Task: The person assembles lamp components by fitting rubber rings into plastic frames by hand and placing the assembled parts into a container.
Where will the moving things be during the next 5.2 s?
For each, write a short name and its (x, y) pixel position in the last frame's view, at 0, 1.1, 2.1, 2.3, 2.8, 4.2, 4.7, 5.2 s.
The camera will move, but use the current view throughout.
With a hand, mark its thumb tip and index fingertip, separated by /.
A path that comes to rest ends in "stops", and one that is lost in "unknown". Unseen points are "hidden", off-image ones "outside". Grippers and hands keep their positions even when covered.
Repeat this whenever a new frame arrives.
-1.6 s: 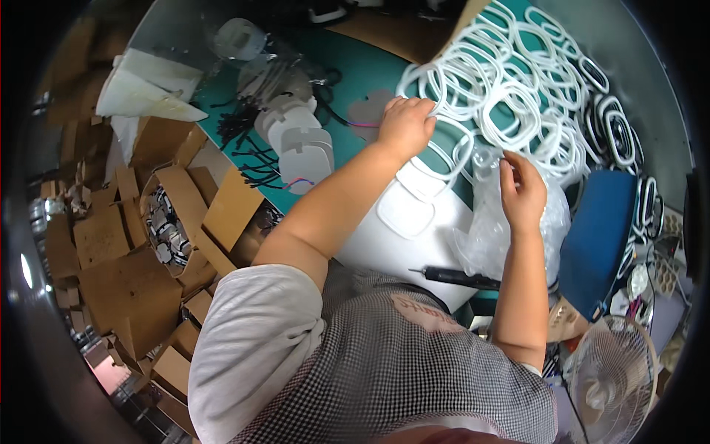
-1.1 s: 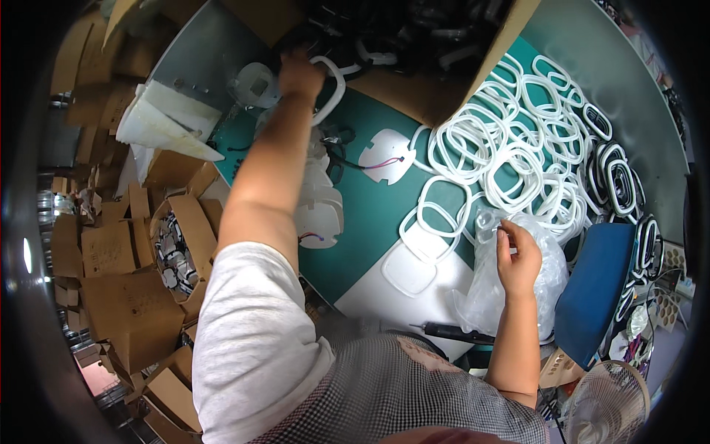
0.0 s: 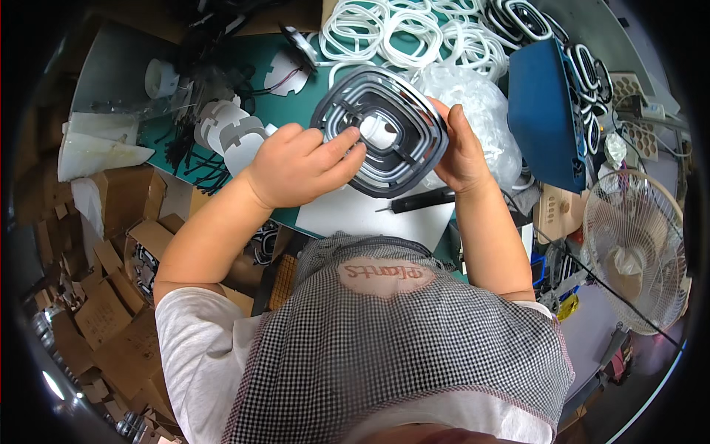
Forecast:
white rubber ring: hidden (335, 208) (388, 157) (390, 156) (395, 160) (359, 175) (325, 155) (286, 182)
black plastic lamp frame: (379, 131) (420, 166) (410, 152) (409, 154) (408, 158) (369, 182) (327, 154) (286, 182)
left hand: (338, 157)/(357, 149) (390, 149)/(389, 143) (333, 124)/(354, 138) (335, 125)/(357, 139) (346, 129)/(362, 140) (323, 194)/(311, 175) (328, 224)/(333, 213) (298, 242)/(300, 232)
right hand: (458, 101)/(406, 99) (481, 149)/(440, 134) (473, 160)/(440, 131) (471, 164)/(440, 132) (447, 175)/(434, 142) (385, 142)/(376, 132) (398, 124)/(383, 119) (326, 166)/(314, 165)

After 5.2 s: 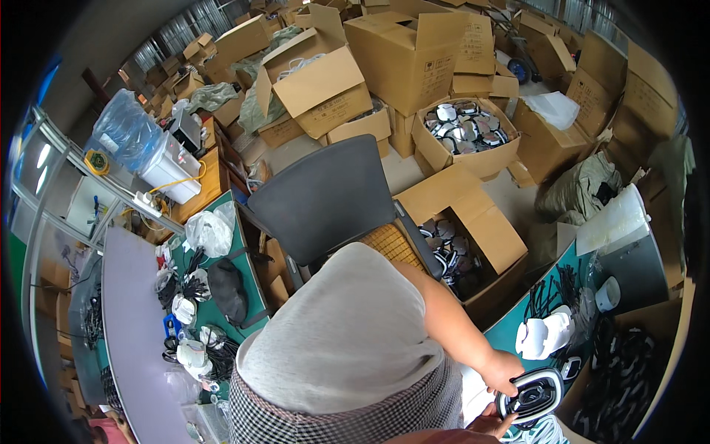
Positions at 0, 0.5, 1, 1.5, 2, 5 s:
white rubber ring: (530, 396) (531, 393) (535, 392) (528, 401) (485, 416) hidden
black plastic lamp frame: (530, 396) (531, 394) (535, 393) (528, 401) (486, 415) hidden
left hand: (511, 395)/(506, 389) (508, 393)/(498, 390) (511, 395)/(497, 394) (520, 394)/(514, 389) (509, 405)/(520, 394) (529, 407)/(539, 402)
right hand: (517, 414)/(515, 399) (514, 411)/(511, 398) (516, 411)/(513, 400) (512, 421)/(511, 416) (481, 433)/(479, 430) unknown

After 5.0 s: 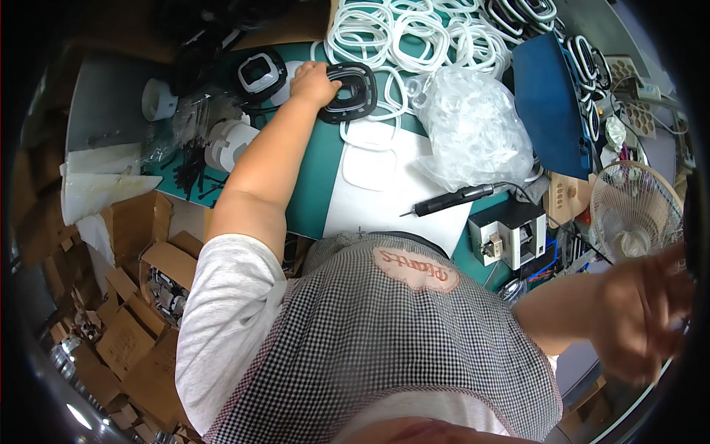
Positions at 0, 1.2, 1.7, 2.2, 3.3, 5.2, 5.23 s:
black plastic lamp frame: (347, 91) (454, 191) (450, 195) (469, 160) (478, 200) (462, 209) (462, 210)
white rubber ring: (369, 123) (361, 104) (402, 171) (430, 164) (438, 172) (442, 198) (442, 197)
left hand: (339, 81)/(324, 68) (350, 128)/(345, 120) (391, 152)/(401, 154) (421, 156)/(420, 165) (420, 143)/(432, 155) (451, 170)/(424, 156) (449, 170)/(423, 156)

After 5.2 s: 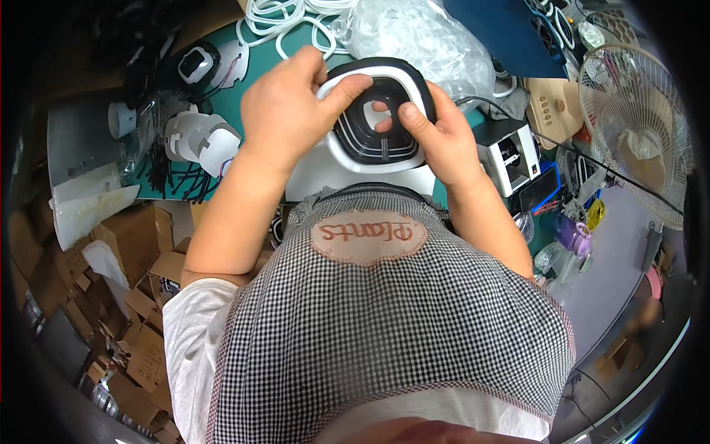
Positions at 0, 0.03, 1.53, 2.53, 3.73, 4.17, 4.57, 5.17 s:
black plastic lamp frame: (377, 113) (377, 113) (367, 43) hidden hidden hidden hidden hidden
black plastic lamp frame: (196, 64) (196, 64) (196, 64) (192, 63) (365, 88) (365, 95) (364, 96) (358, 101)
white rubber ring: (374, 119) (373, 117) (367, 42) hidden hidden hidden hidden hidden
white rubber ring: (313, 125) (313, 125) (313, 125) (313, 125) (302, 121) (315, 79) (347, 93) (342, 110)
left hand: (355, 77)/(323, 74) (354, 78)/(324, 75) (341, 80)/(346, 92) (213, 65)/(196, 65) (317, 146)/(313, 138) (330, 122)/(321, 109) (371, 128)/(360, 113) (386, 105)/(380, 108)
right hand: (398, 109)/(391, 84) (399, 109)/(391, 85) (400, 44)/(392, 38) outside (414, 79)/(386, 81) (416, 98)/(394, 81) (414, 106)/(395, 83) (387, 134)/(390, 81)

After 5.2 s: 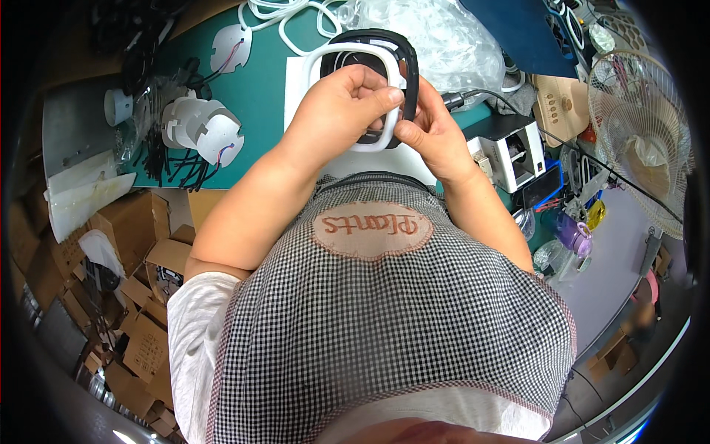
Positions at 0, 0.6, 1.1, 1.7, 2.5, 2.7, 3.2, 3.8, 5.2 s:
black plastic lamp frame: (369, 88) (364, 91) (363, 88) (366, 89) (370, 91) (364, 105) (387, 78) (376, 51) hidden
white rubber ring: (351, 97) (351, 95) (348, 93) (358, 91) (364, 95) (364, 109) (389, 80) (380, 57) hidden
left hand: (398, 93)/(390, 96) (403, 88)/(388, 91) (403, 92)/(385, 89) (318, 50)/(325, 74) (332, 60)/(309, 68) (354, 65)/(348, 58) (351, 94)/(353, 98) (366, 94)/(370, 114) (224, 57)/(217, 56)
right hand: (398, 123)/(402, 69) (400, 125)/(396, 71) (386, 124)/(389, 73) (403, 97)/(390, 78) (404, 99)/(392, 80) (400, 109)/(385, 90) (433, 71)/(415, 65) (422, 51)/(406, 46) (340, 8)/outside

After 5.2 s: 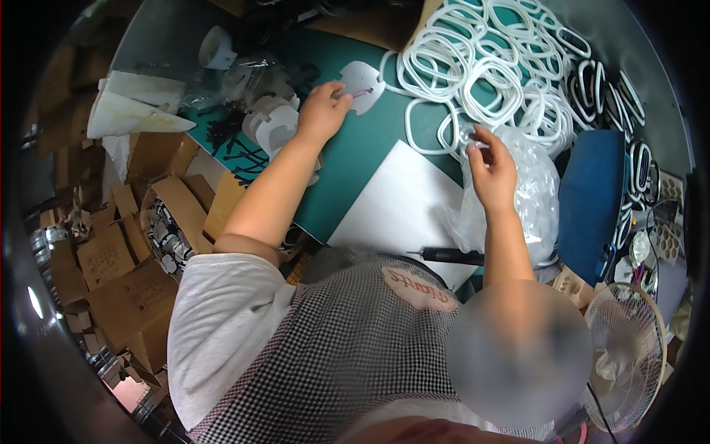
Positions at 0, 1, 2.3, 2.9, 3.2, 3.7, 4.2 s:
black plastic lamp frame: hidden (375, 82) (454, 174) (482, 210) (487, 216) (474, 241) (484, 240)
white rubber ring: hidden hidden hidden (427, 76) (428, 104) (457, 223) (476, 273)
left hand: (351, 96)/(344, 88) (393, 123)/(388, 87) (436, 190)/(445, 168) (415, 101)/(416, 87) (407, 80)/(415, 84) (433, 178)/(446, 193) (464, 271)/(483, 243)
right hand: (475, 145)/(480, 128) (452, 159)/(452, 143) (451, 187)/(450, 176) (496, 223)/(494, 208) (509, 237)/(498, 220) (505, 274)/(498, 237) (495, 260)/(504, 240)

